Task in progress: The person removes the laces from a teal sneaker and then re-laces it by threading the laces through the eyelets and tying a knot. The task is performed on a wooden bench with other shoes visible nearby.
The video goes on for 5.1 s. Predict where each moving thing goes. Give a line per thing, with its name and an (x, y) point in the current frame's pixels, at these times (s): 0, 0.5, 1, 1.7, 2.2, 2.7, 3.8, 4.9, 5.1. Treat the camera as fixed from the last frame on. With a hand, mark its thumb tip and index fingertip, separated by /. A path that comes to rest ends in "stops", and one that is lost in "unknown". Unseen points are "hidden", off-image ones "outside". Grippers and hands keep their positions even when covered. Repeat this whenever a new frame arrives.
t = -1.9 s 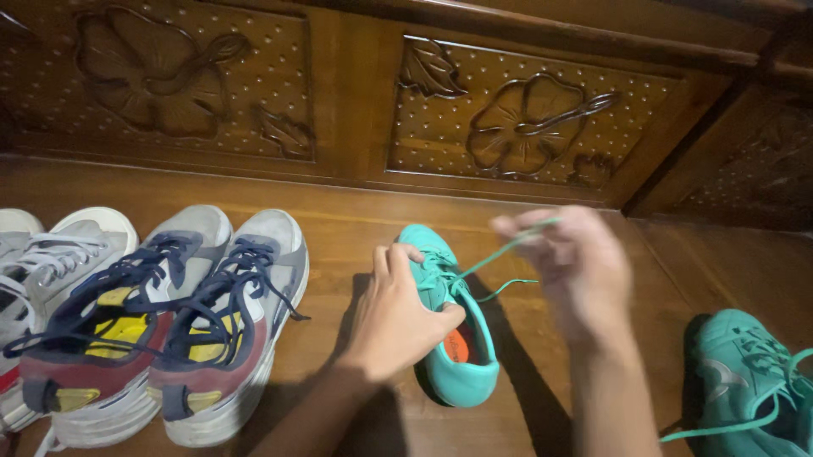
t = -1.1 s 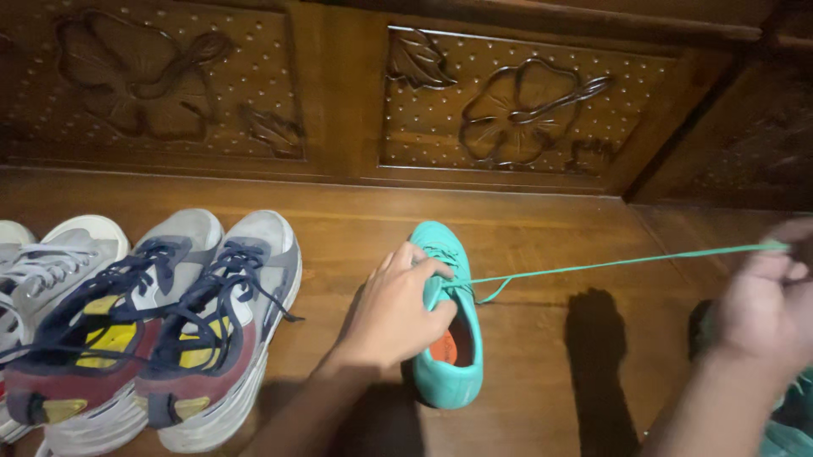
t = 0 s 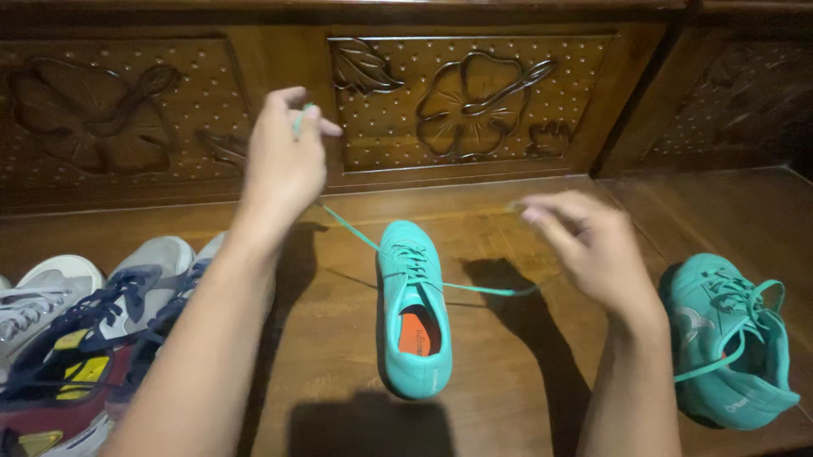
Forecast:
teal sneaker with orange insole: (414, 308) (414, 308) (414, 308) (414, 308) (414, 308) (414, 308) (404, 314) (429, 280) (431, 282)
teal shoelace: (414, 270) (402, 265) (401, 265) (403, 264) (402, 264) (404, 264) (398, 265) (443, 263) (487, 261)
left hand: (308, 105)/(306, 91) (377, 281)/(376, 271) (387, 285)/(386, 272) (375, 277)/(387, 273) (381, 278)/(387, 268) (383, 281)/(384, 264) (386, 318)/(398, 292) (440, 270)/(438, 268) (430, 287)/(432, 273)
right hand: (531, 216)/(524, 202) (438, 277)/(430, 264) (437, 280)/(430, 264) (433, 282)/(428, 270) (433, 280)/(428, 265) (439, 281)/(437, 274) (422, 304)/(420, 294) (648, 37)/(639, 42) (609, 91)/(619, 76)

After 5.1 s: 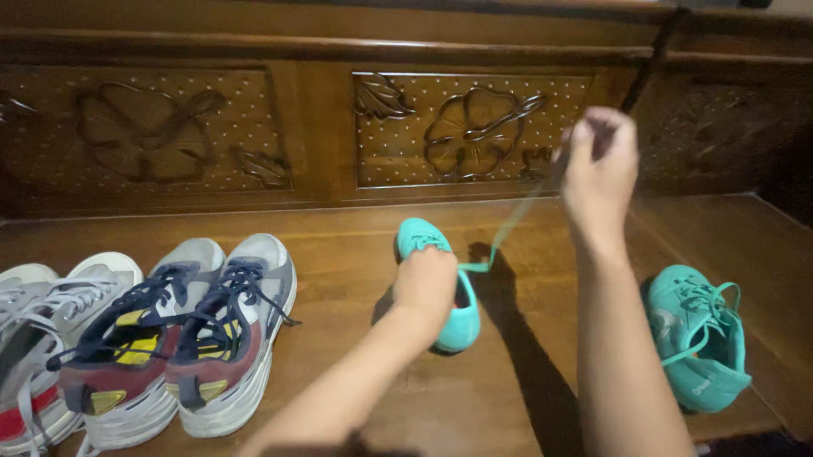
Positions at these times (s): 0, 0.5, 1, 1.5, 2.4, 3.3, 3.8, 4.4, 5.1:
teal sneaker with orange insole: (438, 284) (427, 291) (424, 287) (428, 294) (413, 279) (414, 289) (378, 210) (406, 191) (404, 160)
teal shoelace: (489, 256) (418, 246) (423, 244) (449, 253) (413, 254) (413, 258) (390, 208) (428, 185) (404, 158)
left hand: (438, 287)/(439, 275) (407, 280)/(418, 273) (409, 282)/(414, 257) (410, 289)/(420, 258) (402, 259)/(399, 235) (394, 257)/(378, 262) (399, 241)/(377, 213) (406, 208)/(369, 161) (364, 183)/(353, 148)
right hand: (580, 123)/(587, 113) (421, 275)/(423, 260) (417, 273)/(422, 263) (577, 182)/(565, 188) (422, 242)/(425, 219) (421, 279)/(439, 257) (450, 235)/(416, 179) (442, 246)/(439, 186) (430, 236)/(449, 141)

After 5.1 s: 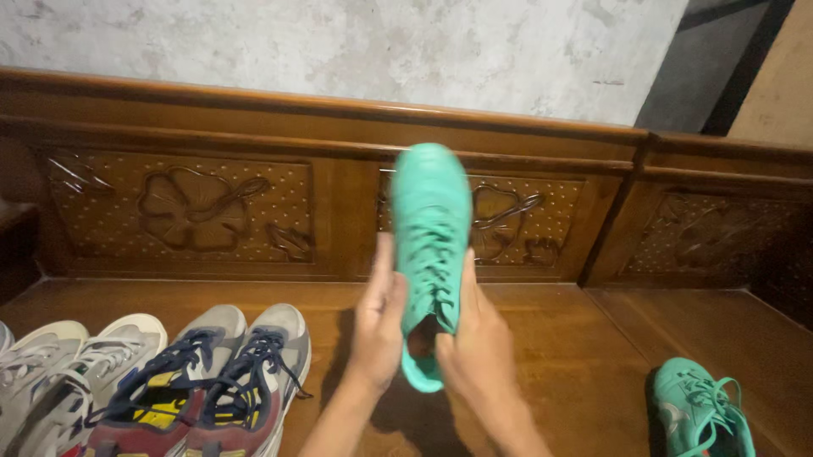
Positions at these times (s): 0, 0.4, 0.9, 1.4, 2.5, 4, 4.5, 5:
teal sneaker with orange insole: (431, 260) (440, 268) (491, 372) (497, 379) (580, 383) (612, 427) stops
teal shoelace: (432, 260) (442, 262) (490, 345) (495, 352) (583, 354) (615, 402) stops
left hand: (397, 279)/(388, 245) (421, 286)/(404, 246) (494, 378)/(458, 349) (503, 375)/(466, 349) (574, 385)/(549, 353) (339, 275)/(381, 232) (211, 308)/(348, 226) (209, 341)/(364, 231)
right hand: (449, 326)/(468, 247) (458, 330)/(476, 260) (513, 381)/(508, 346) (509, 376)/(511, 354) (592, 386)/(605, 366) (535, 311)/(506, 263) (585, 331)/(511, 254) (592, 366)/(527, 260)

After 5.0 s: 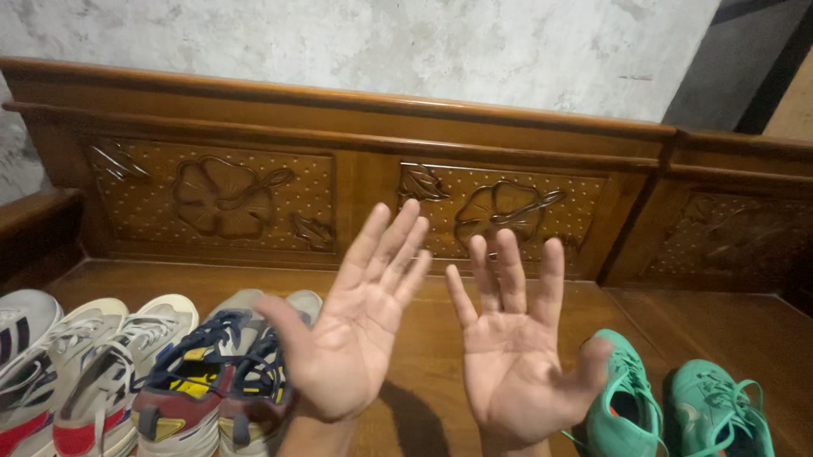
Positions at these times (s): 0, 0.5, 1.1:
left hand: (246, 299)/(387, 208) (367, 344)/(412, 241) (246, 315)/(367, 212)
right hand: (607, 343)/(546, 242) (474, 350)/(482, 257) (561, 347)/(524, 249)

